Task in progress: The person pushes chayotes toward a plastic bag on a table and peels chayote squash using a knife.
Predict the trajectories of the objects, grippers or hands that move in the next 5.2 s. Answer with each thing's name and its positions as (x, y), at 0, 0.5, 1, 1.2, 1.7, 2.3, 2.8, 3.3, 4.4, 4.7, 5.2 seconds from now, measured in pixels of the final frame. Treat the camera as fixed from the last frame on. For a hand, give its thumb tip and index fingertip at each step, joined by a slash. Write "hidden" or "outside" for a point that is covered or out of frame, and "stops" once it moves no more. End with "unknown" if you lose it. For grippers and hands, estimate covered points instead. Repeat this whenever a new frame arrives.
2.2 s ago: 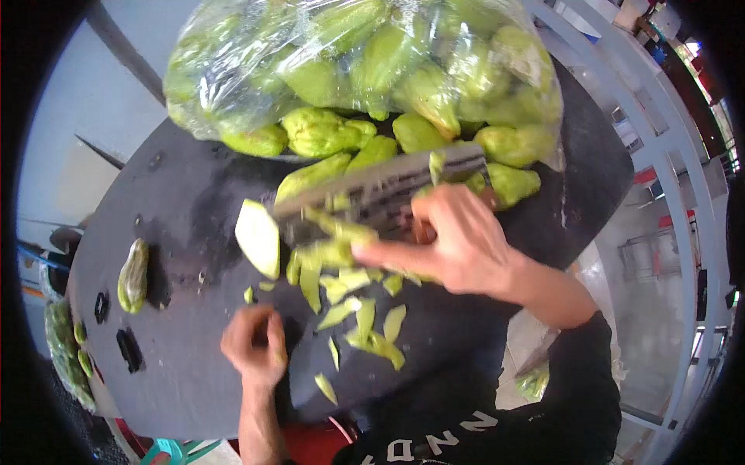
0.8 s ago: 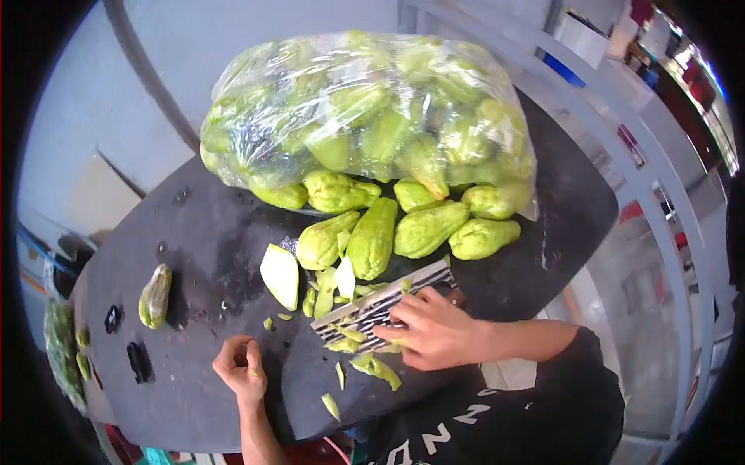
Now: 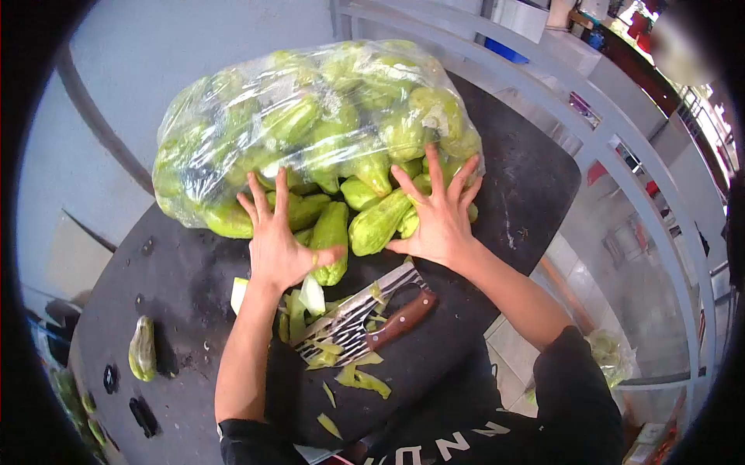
cleaver with wooden handle: (367, 314) (367, 314) (367, 314) (367, 314) (341, 325) (257, 237) (271, 247) (295, 250) (284, 287) stops
clear plastic bag of chayotes: (317, 130) (295, 117) (297, 111) (296, 111) stops
peeled chayote half: (240, 295) (240, 295) (240, 295) (240, 295) (248, 296) (199, 293) (225, 307) (231, 308) (216, 320) stops
ridged green chayote: (303, 238) (303, 233) (304, 228) (304, 227) (286, 242) stops
long green chayote: (331, 242) (344, 223) (348, 206) (345, 198) stops
tapered green chayote: (378, 223) (390, 186) (387, 168) (388, 170) stops
small pear-shaped green chayote: (412, 221) (417, 181) (410, 162) (413, 167) (430, 162) stops
left hand: (339, 252)/(282, 169) (354, 204)/(295, 143) (360, 184)/(298, 136) (307, 190)/(277, 161) (268, 309)/(236, 282) (167, 281)/(176, 272) (197, 300)/(226, 278) (198, 299)/(222, 273) (181, 309)/(206, 286) stops
right hand: (398, 243)/(394, 170) (404, 207)/(397, 140) (404, 192)/(397, 128) (407, 192)/(403, 130) (378, 356)/(364, 336) (265, 248)/(268, 254) (275, 260)/(278, 261) (293, 256)/(303, 264) (278, 301)/(300, 309) (278, 303)/(294, 305) (278, 304)/(293, 304)

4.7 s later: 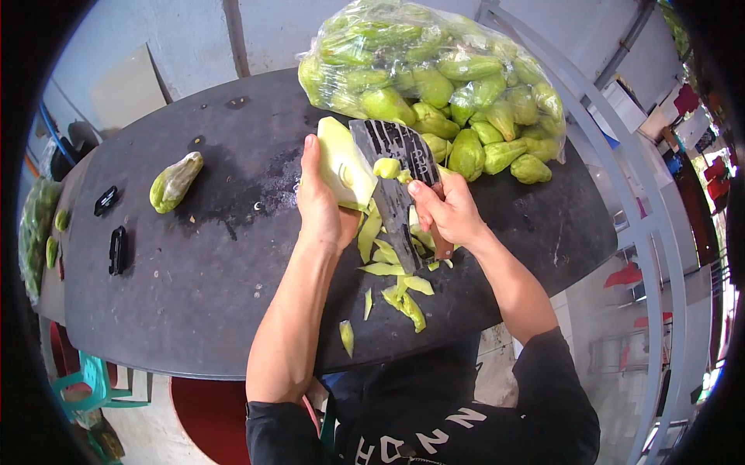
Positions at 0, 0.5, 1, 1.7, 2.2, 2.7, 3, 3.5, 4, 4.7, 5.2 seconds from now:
cleaver with wooden handle: (398, 186) (399, 187) (396, 187) (356, 209) (348, 226) (350, 222) (348, 221) (350, 214) (353, 209) (403, 183) (414, 177)
peeled chayote half: (345, 165) (349, 169) (365, 182) (294, 160) (289, 172) (304, 173) (308, 171) (326, 168) (341, 165) (373, 170) (369, 172)
left hand: (307, 137)/(344, 136) (315, 136)/(347, 137) (326, 143)/(359, 142) (243, 153)/(283, 121) (229, 169)/(273, 136) (242, 173)/(290, 143) (241, 171)/(289, 145) (251, 169)/(297, 146) (259, 160)/(309, 140) (314, 131)/(358, 140) (312, 132)/(360, 143)
right hand: (408, 186)/(414, 198) (409, 186)/(414, 197) (405, 187)/(411, 199) (388, 238)/(392, 230) (383, 251)/(381, 237) (376, 248)/(379, 236) (370, 249)/(374, 236) (372, 247)/(374, 232) (375, 244)/(376, 227) (418, 209)/(418, 195) (425, 200)/(427, 191)

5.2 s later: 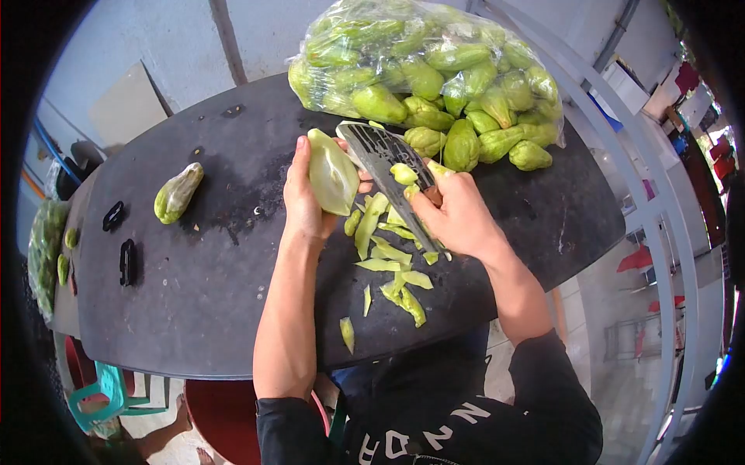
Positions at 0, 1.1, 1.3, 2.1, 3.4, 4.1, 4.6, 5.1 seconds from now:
cleaver with wooden handle: (396, 172) (406, 162) (414, 158) (415, 170) (403, 184) (409, 180) (428, 175) (400, 188)
peeled chayote half: (332, 173) (325, 163) (312, 160) (323, 144) (319, 156) (276, 163) (356, 158) (284, 148)
left hand: (297, 137)/(346, 142) (365, 159)/(328, 137) (348, 146)/(324, 135) (370, 154)/(318, 127) (370, 182)/(322, 139) (301, 141)/(283, 144) (404, 175)/(342, 116) (329, 150)/(264, 126)
right hand: (413, 194)/(415, 185) (420, 194)/(428, 186) (430, 189)/(438, 181) (424, 195)/(423, 185) (412, 206)/(412, 195) (425, 201)/(421, 188) (422, 198)/(422, 189) (408, 213)/(407, 201)

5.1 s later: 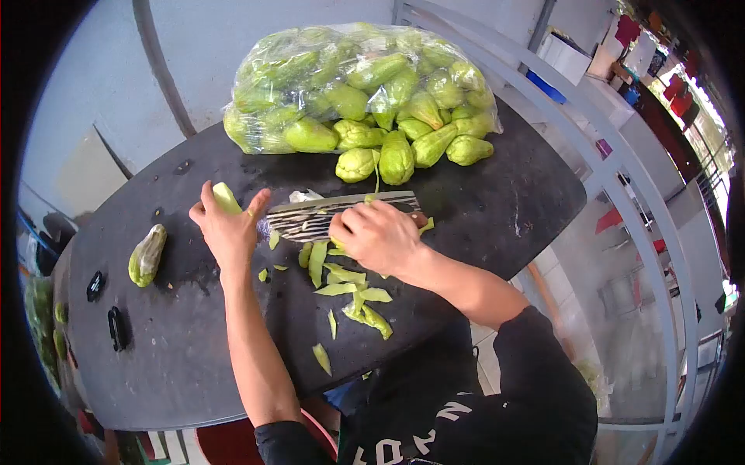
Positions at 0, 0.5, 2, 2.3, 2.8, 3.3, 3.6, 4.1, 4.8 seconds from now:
cleaver with wooden handle: (335, 215) (345, 175) (468, 108) (445, 109) (364, 145) (320, 237) (317, 240) (344, 173) (319, 191)
peeled chayote half: (227, 200) (250, 222) hidden hidden hidden hidden hidden hidden hidden
ridged green chayote: (356, 164) (356, 164) (356, 164) (365, 161) (322, 174) (308, 205) (307, 205) (272, 228) (267, 236)
left hand: (267, 193)/(207, 182) (213, 186)/(261, 176) (239, 293)/(242, 260) (367, 178)/(357, 143) (333, 195)/(312, 171) (329, 247)/(295, 211) (327, 246)/(292, 210) (286, 240)/(266, 209) (240, 221)/(260, 213)
right hand: (347, 236)/(344, 226) (368, 201)/(369, 187) (465, 123)/(468, 123) (448, 126)/(456, 128) (393, 169)/(400, 165) (359, 251)/(351, 230) (358, 259)/(350, 234) (369, 195)/(373, 181) (352, 216)/(356, 206)

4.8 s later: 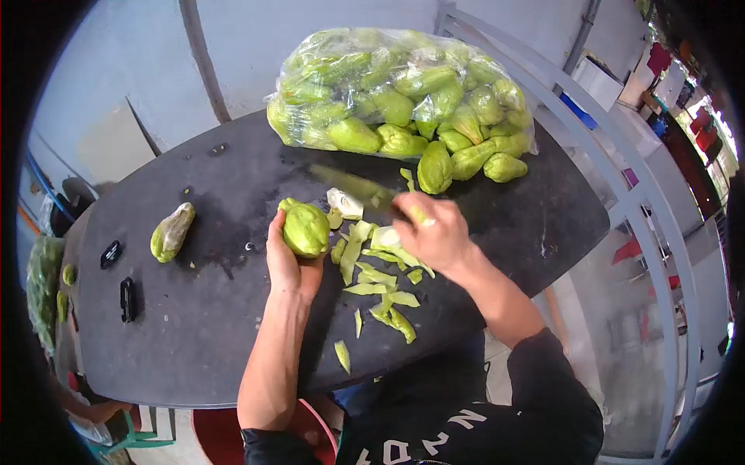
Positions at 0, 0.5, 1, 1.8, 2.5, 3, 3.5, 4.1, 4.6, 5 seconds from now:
cleaver with wooden handle: (367, 189) (328, 272) (325, 274) (376, 170) (382, 177) (376, 184) (353, 234) (351, 238) (349, 243) (377, 175)
ridged green chayote: (305, 228) (306, 229) (303, 231) (296, 232) (308, 231) (316, 227) (307, 209) (316, 211) (318, 212) (318, 222)
left hand: (280, 209)/(300, 204) (273, 219)/(312, 219) (270, 222)/(308, 218) (270, 219)/(293, 211) (278, 218)/(307, 210) (287, 228)/(309, 208) (268, 218)/(306, 202) (335, 235)/(329, 217) (333, 233)/(313, 208) (334, 236)/(316, 212)
right hand: (396, 219)/(402, 209) (356, 279)/(350, 269) (351, 282)/(348, 273) (400, 197)/(399, 184) (406, 197)/(410, 187) (402, 206)/(404, 191) (382, 245)/(376, 237) (384, 249)/(374, 235) (378, 253)/(375, 246) (405, 195)/(407, 186)

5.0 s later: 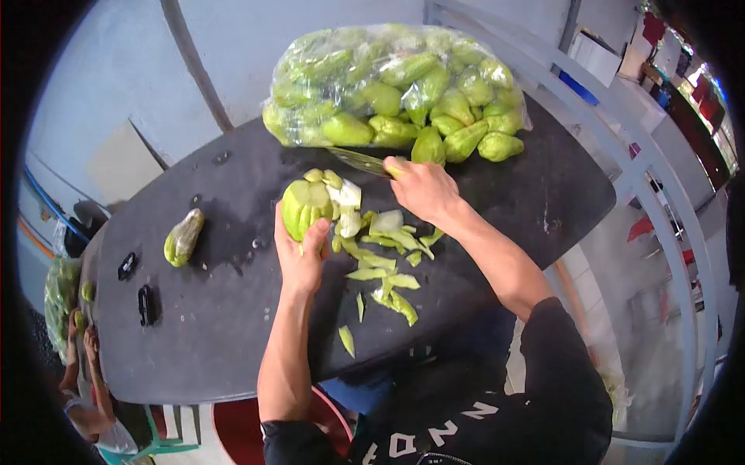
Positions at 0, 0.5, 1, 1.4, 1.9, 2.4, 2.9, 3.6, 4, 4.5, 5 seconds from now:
cleaver with wooden handle: (367, 164) (339, 186) (328, 234) (328, 237) (341, 206) (340, 221) (335, 233) (328, 250) (333, 236) (347, 216) (347, 220)
ridged green chayote: (306, 209) (283, 194) (307, 206) (306, 210) (294, 220) (296, 220) (302, 213) (292, 220) (289, 218) (292, 226) (301, 225)
left hand: (325, 223)/(308, 202) (253, 191)/(284, 176) (275, 200)/(313, 192) (274, 207)/(310, 200) (263, 212)/(297, 200) (264, 212)/(295, 197) (276, 209)/(301, 196) (259, 214)/(302, 206) (262, 218)/(296, 206) (257, 217)/(288, 201) (275, 216)/(296, 191)
right hand: (396, 180)/(396, 171) (372, 205)/(373, 191) (353, 235)/(342, 228) (350, 242)/(336, 234) (369, 222)/(356, 204) (364, 231)/(366, 220) (366, 245)/(358, 230) (353, 252)/(345, 241) (359, 241)/(349, 228) (375, 228)/(367, 212) (375, 230)/(373, 215)

